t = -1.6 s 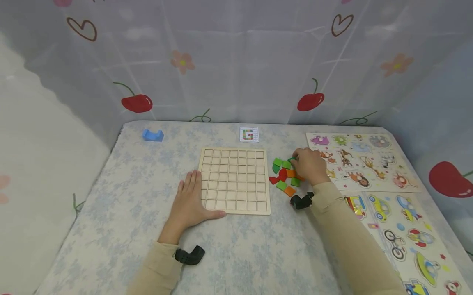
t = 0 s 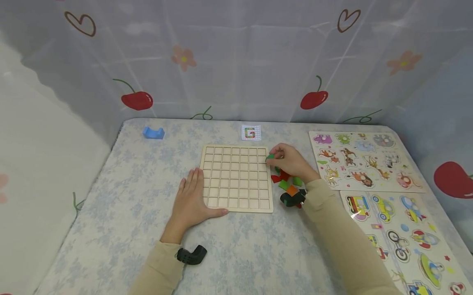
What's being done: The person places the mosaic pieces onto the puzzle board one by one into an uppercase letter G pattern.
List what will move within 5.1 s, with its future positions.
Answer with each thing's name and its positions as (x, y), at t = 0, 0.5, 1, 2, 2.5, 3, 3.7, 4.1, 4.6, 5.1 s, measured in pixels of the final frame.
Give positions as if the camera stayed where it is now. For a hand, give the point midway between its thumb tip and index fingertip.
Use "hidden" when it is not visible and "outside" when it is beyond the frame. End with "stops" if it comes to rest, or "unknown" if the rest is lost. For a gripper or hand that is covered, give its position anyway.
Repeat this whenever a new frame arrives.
dark green quarter-circle tile: (271, 157) (252, 156) (246, 157) stops
orange square tile: (293, 173) (293, 173) (293, 173) (293, 173) (293, 173) (293, 172) (293, 172) (295, 170) (258, 160) (237, 156)
right hand: (271, 158) (250, 158) (245, 160) (245, 161) (245, 161) (264, 162) (294, 173) (295, 171) (259, 159) (237, 157)

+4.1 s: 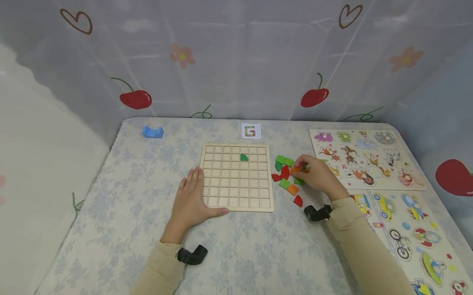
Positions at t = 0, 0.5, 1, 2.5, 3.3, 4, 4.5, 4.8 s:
orange square tile: (296, 169) (258, 159) (237, 155) stops
light green square tile: (289, 162) (289, 162) (289, 162) (290, 162) (273, 155) (226, 156) stops
right hand: (296, 170) (259, 158) (237, 156) (292, 164) (275, 155) (229, 156) (228, 158) (236, 161)

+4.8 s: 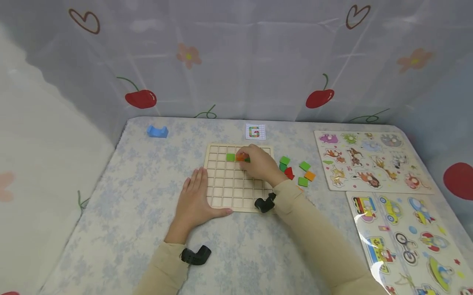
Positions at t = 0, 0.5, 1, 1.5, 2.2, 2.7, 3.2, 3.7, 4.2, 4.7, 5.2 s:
dark green quarter-circle tile: (282, 166) (282, 166) (282, 166) (284, 166) (235, 153) (222, 155) stops
right hand: (241, 161) (282, 168) (281, 167) (284, 167) (236, 155) (224, 156) (224, 159) (265, 153) (289, 160) (288, 161) (287, 157)

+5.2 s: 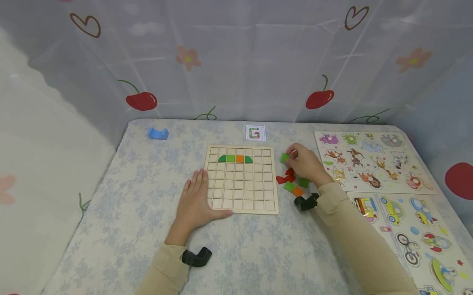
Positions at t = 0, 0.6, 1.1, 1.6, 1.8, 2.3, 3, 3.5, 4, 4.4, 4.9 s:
light green square tile: (285, 157) (249, 156) (222, 165) stops
orange square tile: (310, 176) (310, 176) (310, 176) (310, 176) (310, 176) (310, 176) (310, 176) (309, 176) (305, 171) (262, 168) (225, 173)
right hand: (287, 158) (250, 156) (224, 164) (224, 169) (229, 171) (275, 172) (313, 179) (312, 178) (305, 174) (263, 171) (227, 174)

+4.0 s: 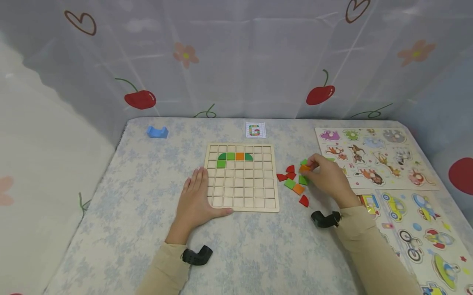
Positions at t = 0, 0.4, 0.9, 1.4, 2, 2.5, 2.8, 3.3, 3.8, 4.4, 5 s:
orange square tile: (305, 168) (262, 166) (224, 171) stops
light green square tile: (304, 162) (304, 162) (304, 162) (304, 162) (304, 162) (305, 163) (305, 163) (289, 158) (236, 174) (219, 180) (220, 179)
right hand: (306, 171) (263, 168) (226, 172) (223, 175) (264, 169) (306, 162) (307, 165) (291, 159) (239, 174) (221, 181) (252, 178)

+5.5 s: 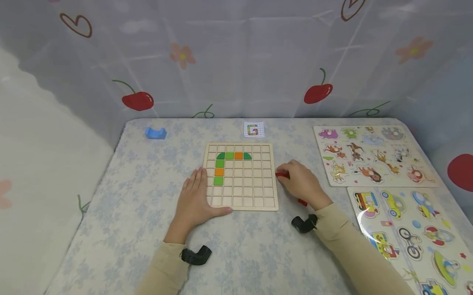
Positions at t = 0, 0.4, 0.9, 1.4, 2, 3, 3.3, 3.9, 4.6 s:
red quarter-circle tile: (279, 175) (281, 175) (283, 173) (284, 169) (282, 168) (240, 175) (237, 174) (223, 177) (218, 185)
right hand: (279, 174) (280, 178) (280, 177) (282, 171) (278, 170) (238, 176) (234, 176) (220, 180) (216, 186)

